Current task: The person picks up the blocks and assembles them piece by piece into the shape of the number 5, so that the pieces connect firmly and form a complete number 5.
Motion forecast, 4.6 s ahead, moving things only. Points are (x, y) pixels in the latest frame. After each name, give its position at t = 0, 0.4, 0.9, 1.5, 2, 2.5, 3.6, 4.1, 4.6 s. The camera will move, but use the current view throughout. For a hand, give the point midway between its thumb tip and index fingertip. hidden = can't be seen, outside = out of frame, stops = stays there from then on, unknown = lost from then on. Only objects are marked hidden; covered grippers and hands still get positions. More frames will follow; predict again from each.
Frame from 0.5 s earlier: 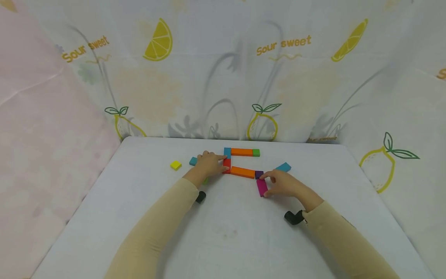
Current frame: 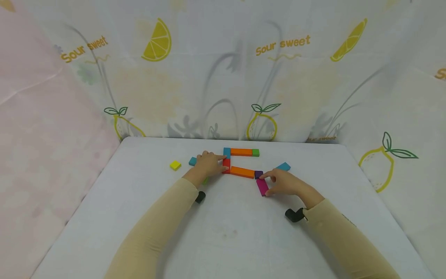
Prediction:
left hand: (224, 163) (223, 163) (223, 163) (223, 163) (223, 163) (223, 163) (202, 166) (195, 174) (193, 177)
right hand: (259, 188) (259, 187) (259, 187) (259, 187) (259, 187) (261, 182) (276, 169) stops

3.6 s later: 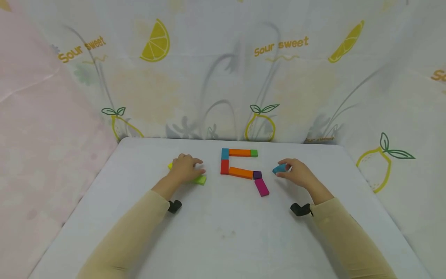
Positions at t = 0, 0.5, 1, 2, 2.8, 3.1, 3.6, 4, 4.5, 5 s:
blue rectangular block: (280, 168) (280, 169) (280, 169) (280, 181) (278, 194) (276, 197) (273, 202) (269, 204) (266, 207) (262, 207)
lime green rectangular block: (199, 180) (198, 179) (198, 178) (207, 190) (214, 199) (217, 202) (222, 205) (226, 208) (229, 209) (234, 211)
left hand: (200, 167) (194, 174) (192, 178) (201, 192) (208, 201) (211, 204) (216, 208) (219, 211) (223, 213) (228, 214)
right hand: (274, 169) (277, 167) (277, 168) (277, 183) (273, 196) (272, 199) (269, 203) (265, 206) (262, 210) (257, 210)

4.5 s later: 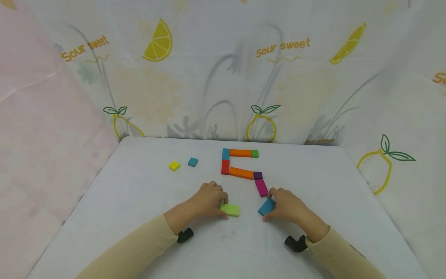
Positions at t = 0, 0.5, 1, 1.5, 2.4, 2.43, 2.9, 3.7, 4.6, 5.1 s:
blue rectangular block: (267, 207) (263, 207) (263, 208) (261, 207) (259, 206) stops
lime green rectangular block: (230, 209) (235, 210) (235, 211) (236, 210) (239, 209) stops

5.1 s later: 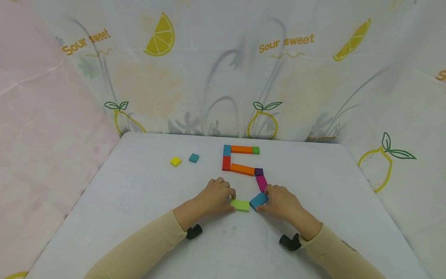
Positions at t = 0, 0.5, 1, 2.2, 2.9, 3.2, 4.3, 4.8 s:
left hand: (231, 206) (231, 206) (227, 201) (207, 176) (198, 165) (195, 159) (191, 157) (194, 164)
right hand: (258, 205) (256, 202) (250, 200) (238, 208) stops

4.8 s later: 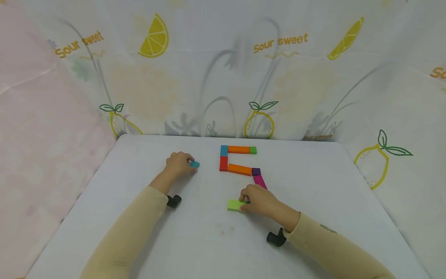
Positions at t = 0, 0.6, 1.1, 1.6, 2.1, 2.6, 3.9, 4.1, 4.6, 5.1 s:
small teal square block: (194, 164) (201, 175) (208, 184) (215, 194) (218, 197) (221, 200) stops
left hand: (191, 165) (198, 177) (205, 186) (212, 195) (216, 199) (218, 203) (219, 202) (219, 202) (218, 202) (210, 189)

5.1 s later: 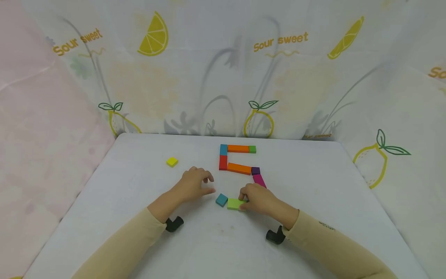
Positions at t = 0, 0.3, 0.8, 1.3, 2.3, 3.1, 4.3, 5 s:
small yellow square block: (172, 161) (172, 161) (172, 161) (172, 161) (172, 161) (178, 164) (203, 180) (209, 188)
left hand: (210, 188) (198, 175) (177, 160) (165, 162) (165, 164) (172, 166) (197, 183) (203, 192)

